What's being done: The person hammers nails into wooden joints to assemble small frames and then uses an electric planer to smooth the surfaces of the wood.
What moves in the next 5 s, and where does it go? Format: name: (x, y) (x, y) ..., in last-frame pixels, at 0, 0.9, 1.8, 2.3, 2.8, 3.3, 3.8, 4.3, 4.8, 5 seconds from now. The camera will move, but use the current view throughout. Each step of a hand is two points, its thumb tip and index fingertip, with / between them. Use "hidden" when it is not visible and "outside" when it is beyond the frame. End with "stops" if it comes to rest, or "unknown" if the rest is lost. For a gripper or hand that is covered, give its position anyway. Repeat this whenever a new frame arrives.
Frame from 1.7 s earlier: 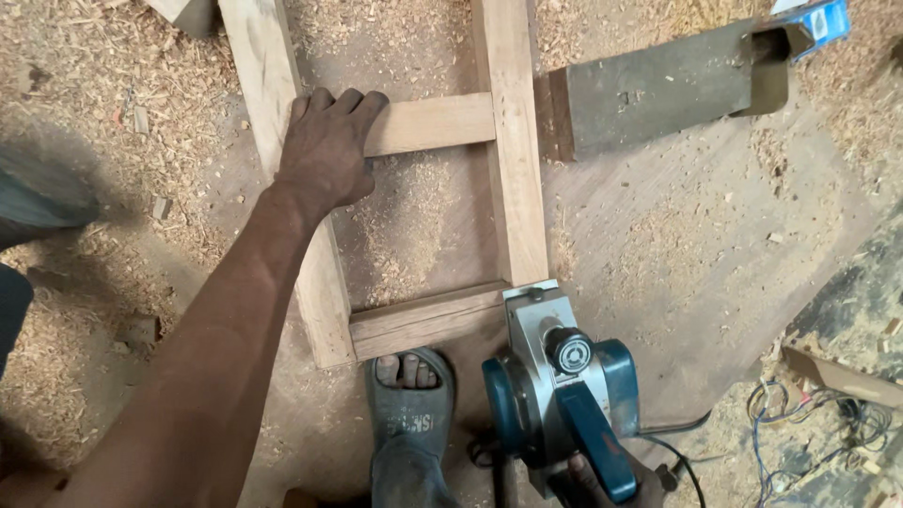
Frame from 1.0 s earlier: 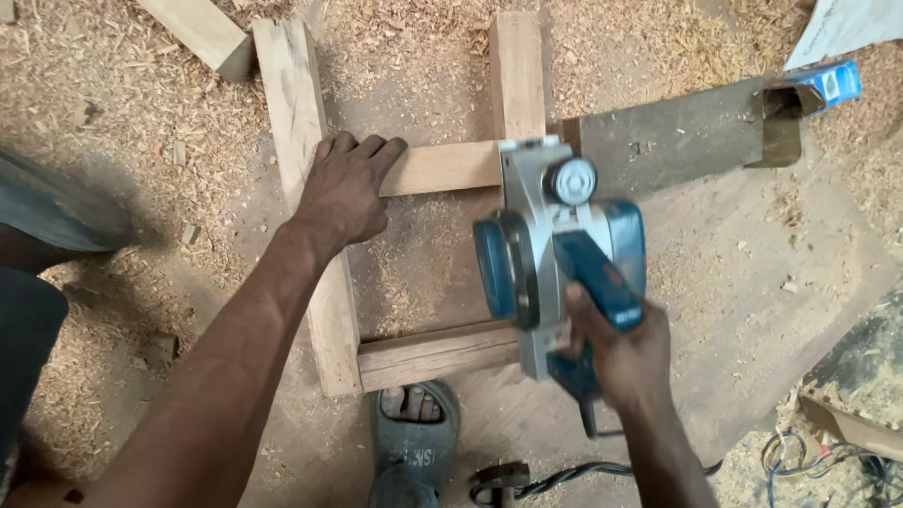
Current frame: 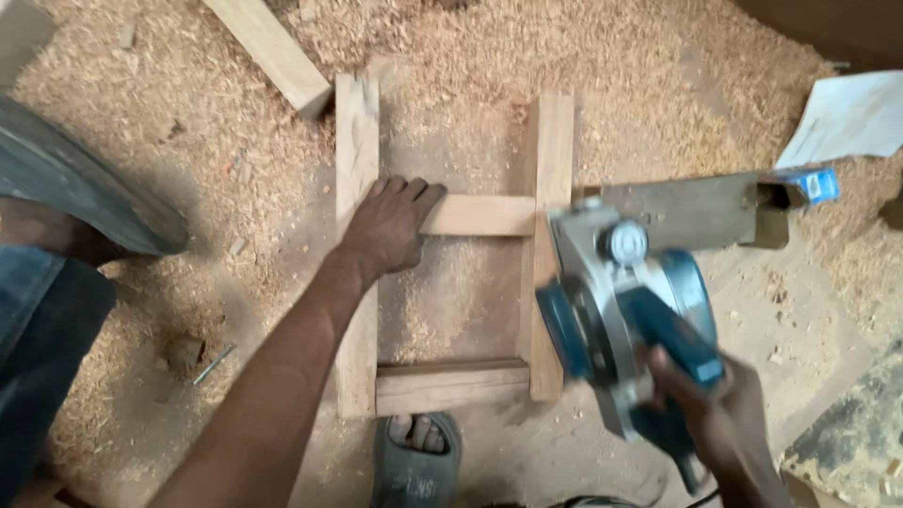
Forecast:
blue and silver electric planer: (628, 322) (598, 420) (499, 397) (412, 386) (588, 415) (636, 483) (578, 428) (576, 307) (575, 230) (570, 373)
small wooden frame with two crossbars: (459, 214) (472, 199) (484, 191) (481, 195) (479, 197) (481, 193) (473, 196) (468, 194) (450, 199) (451, 198)
left hand: (413, 235)/(443, 185) (353, 226)/(318, 205) (350, 225)/(335, 248) (340, 222)/(329, 241) (344, 228)/(325, 243) (363, 242)/(319, 270) (373, 291)/(329, 253) (370, 294)/(332, 255) (372, 284)/(329, 247) (375, 277)/(338, 245)
right hand: (657, 351)/(648, 359) (630, 486)/(629, 450) (528, 476)/(516, 432) (425, 469)/(441, 430) (613, 498)/(614, 421) outside (591, 489)/(594, 484) (591, 340)/(589, 341) (597, 222)/(594, 217) (588, 408)/(588, 413)

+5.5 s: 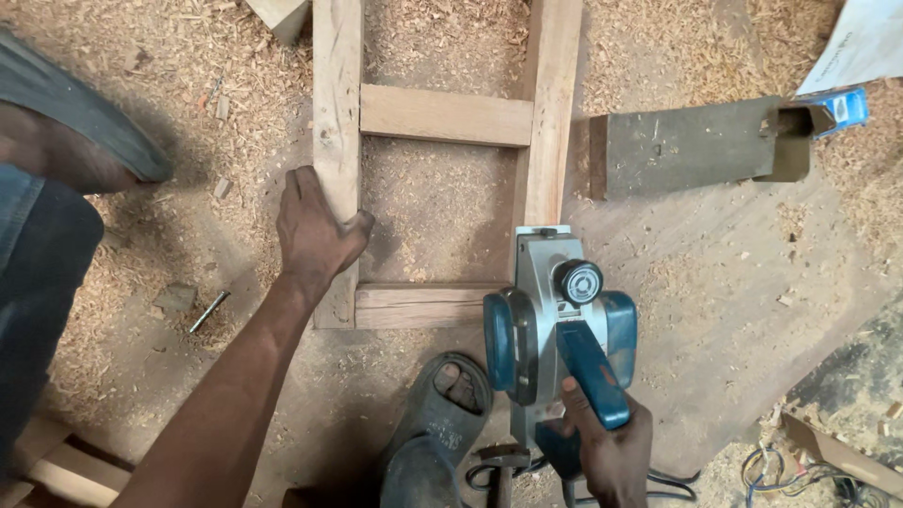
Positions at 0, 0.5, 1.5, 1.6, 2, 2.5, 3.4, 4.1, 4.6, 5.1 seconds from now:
blue and silver electric planer: (562, 343) (573, 171) (638, 345) (619, 341) (568, 326) (608, 378) (613, 317) (573, 320) (538, 300) (517, 270)
small wooden frame with two crossbars: (446, 116) (438, 110) (420, 59) (413, 59) (413, 59) (441, 102) (239, 188) (217, 176) (254, 155) (251, 154)
left hand: (361, 221)/(317, 181) (360, 219)/(312, 178) (346, 136)/(291, 91) (312, 125)/(284, 113) (107, 331)/(110, 265) (428, 185)/(448, 115) (286, 248)/(243, 213) (373, 295)/(362, 248) (384, 285)/(360, 246) (386, 287)/(367, 249)
right hand: (567, 380)/(564, 391) (587, 171)/(586, 171) (650, 404)/(687, 379) (643, 414)/(663, 380) (587, 386)/(602, 349) (603, 296)/(626, 272) (593, 199)/(618, 192) (593, 342)/(611, 326) (558, 348)/(575, 327) (520, 317)/(539, 306)

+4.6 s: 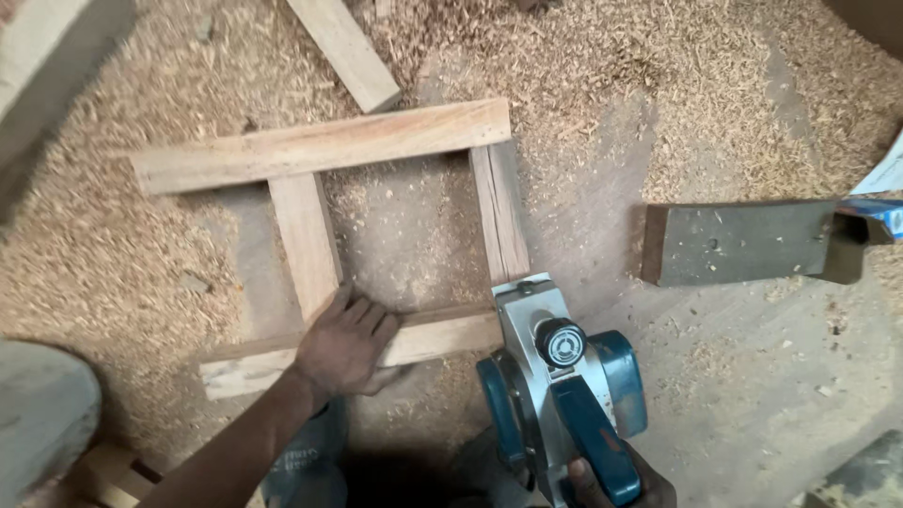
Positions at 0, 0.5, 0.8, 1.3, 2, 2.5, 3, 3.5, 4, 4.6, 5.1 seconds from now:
blue and silver electric planer: (562, 395) (544, 359) (528, 304) (486, 131) (529, 352) (510, 251) (492, 156) (521, 372) (523, 330) (493, 177) (536, 303)
small wooden frame with two crossbars: (306, 250) (303, 244) (288, 246) (290, 261) (286, 250) (286, 253) (285, 267) (280, 258) (295, 252) (285, 255) (301, 262)
left hand: (409, 362)/(390, 314) (410, 363)/(395, 316) (401, 368)/(385, 325) (399, 370)/(384, 327) (400, 363)/(387, 315) (401, 369)/(388, 322) (393, 372)/(383, 317) (399, 356)/(390, 302) (403, 361)/(387, 315) (403, 358)/(386, 311) (401, 371)/(394, 316)
right hand: (578, 456)/(597, 429) (542, 415)/(562, 400) (528, 354)/(545, 342) (488, 139)/(501, 169) (529, 404)/(545, 390) (514, 285)/(526, 281) (501, 144)/(508, 148) (524, 419)/(539, 406) (523, 379)/(535, 371) (497, 185)/(509, 186) (544, 330)/(565, 312)

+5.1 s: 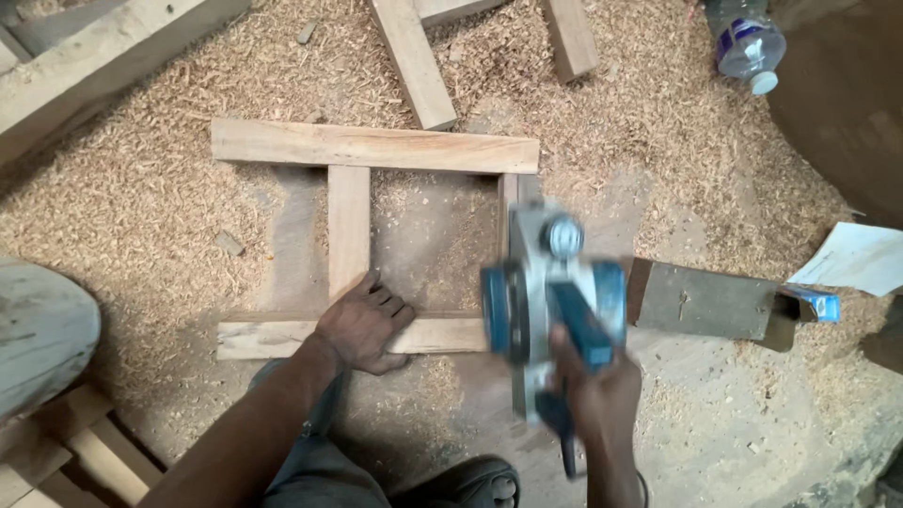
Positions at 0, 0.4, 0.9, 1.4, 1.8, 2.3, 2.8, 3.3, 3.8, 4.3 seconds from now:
blue and silver electric planer: (550, 310) (535, 389) (530, 332) (527, 230) (548, 187) (646, 405) (610, 432) (542, 383) (537, 287) (529, 146)
small wooden frame with two crossbars: (348, 237) (337, 238) (332, 239) (328, 245) (334, 245) (325, 235) (329, 233) (331, 248) (327, 248) (332, 241)
left hand: (405, 362)/(403, 309) (408, 362)/(399, 311) (401, 358)/(394, 307) (397, 365)/(393, 315) (402, 372)/(396, 322) (396, 373)/(391, 322) (398, 369)/(387, 324) (404, 373)/(397, 324) (400, 370)/(394, 324) (398, 363)/(391, 316)
right hand: (557, 335)/(574, 323) (540, 436)/(549, 426) (532, 369)/(539, 367) (533, 241)/(544, 240) (569, 161)/(566, 174) (667, 457)/(676, 444) (635, 498)/(633, 494) (550, 436)/(557, 430) (549, 324)/(551, 327) (538, 143)/(537, 150)

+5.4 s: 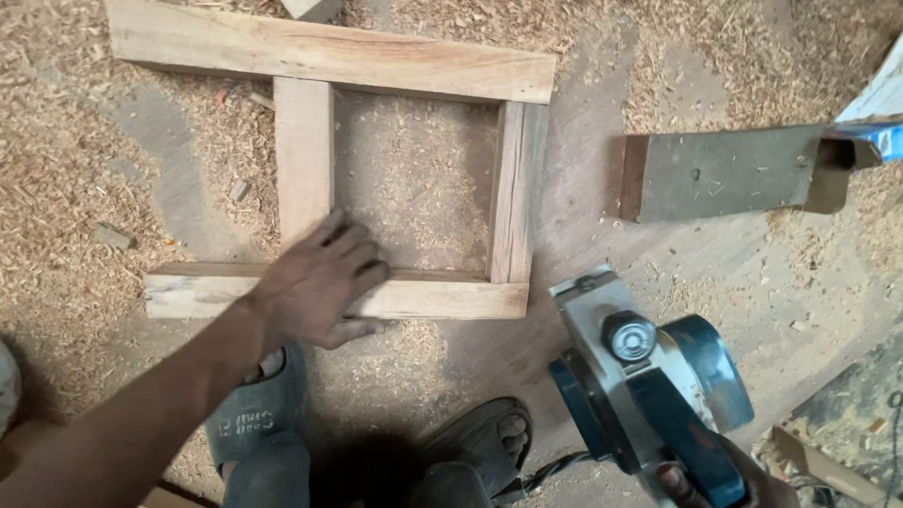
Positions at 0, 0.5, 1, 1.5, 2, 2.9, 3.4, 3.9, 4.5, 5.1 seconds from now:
blue and silver electric planer: (646, 388) (605, 378) (558, 352) (499, 340) (380, 323) (485, 323) (627, 379) (548, 380) (500, 343) (403, 229)
small wooden frame with two crossbars: (305, 169) (328, 196) (334, 202) (342, 208) (353, 202) (354, 218) (396, 172) (418, 242) (423, 250) (420, 241)
left hand: (373, 316)/(371, 259) (239, 89)/(183, 62) unknown
right hand: (674, 462)/(698, 431) (646, 445)/(652, 418) (605, 427)/(607, 404) (536, 414)/(534, 379) (405, 399)/(412, 355) (497, 384)/(522, 341) (599, 449)/(624, 419) (554, 457)/(575, 431) (500, 412)/(518, 389) (370, 290)/(401, 259)

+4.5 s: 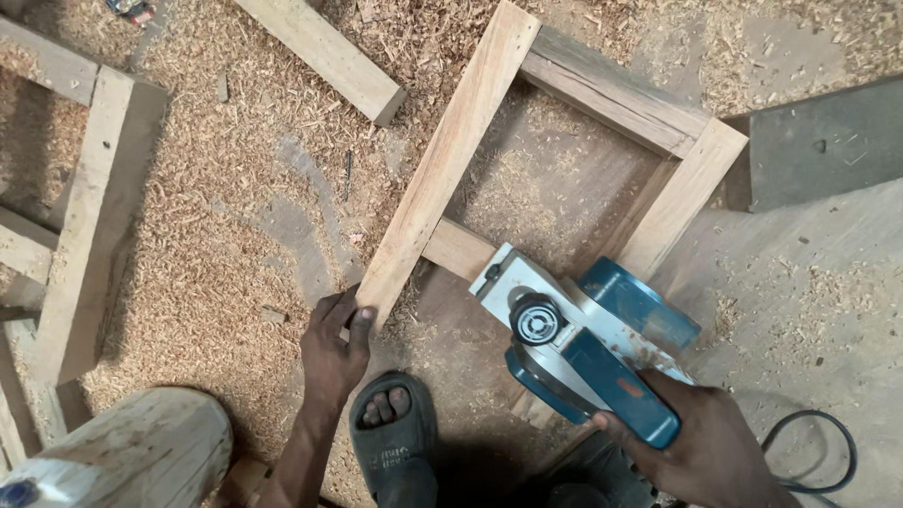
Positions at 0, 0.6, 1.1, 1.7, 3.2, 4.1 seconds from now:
blue and silver electric planer: (588, 343) (458, 256) (565, 320) (607, 385) (453, 280) (745, 301)
small wooden frame with two crossbars: (494, 268) (490, 261) (494, 269) (476, 285) (478, 276) (491, 237)
left hand: (368, 306)/(357, 285) (367, 307)/(359, 289) (350, 295)/(352, 287) (331, 302)/(345, 310) (338, 299)/(351, 298) (497, 272)/(507, 221)
right hand: (602, 413)/(620, 387) (439, 315)/(465, 282) (570, 401)/(589, 345) (629, 465)/(650, 443) (460, 348)/(488, 313) (761, 336)/(783, 321)

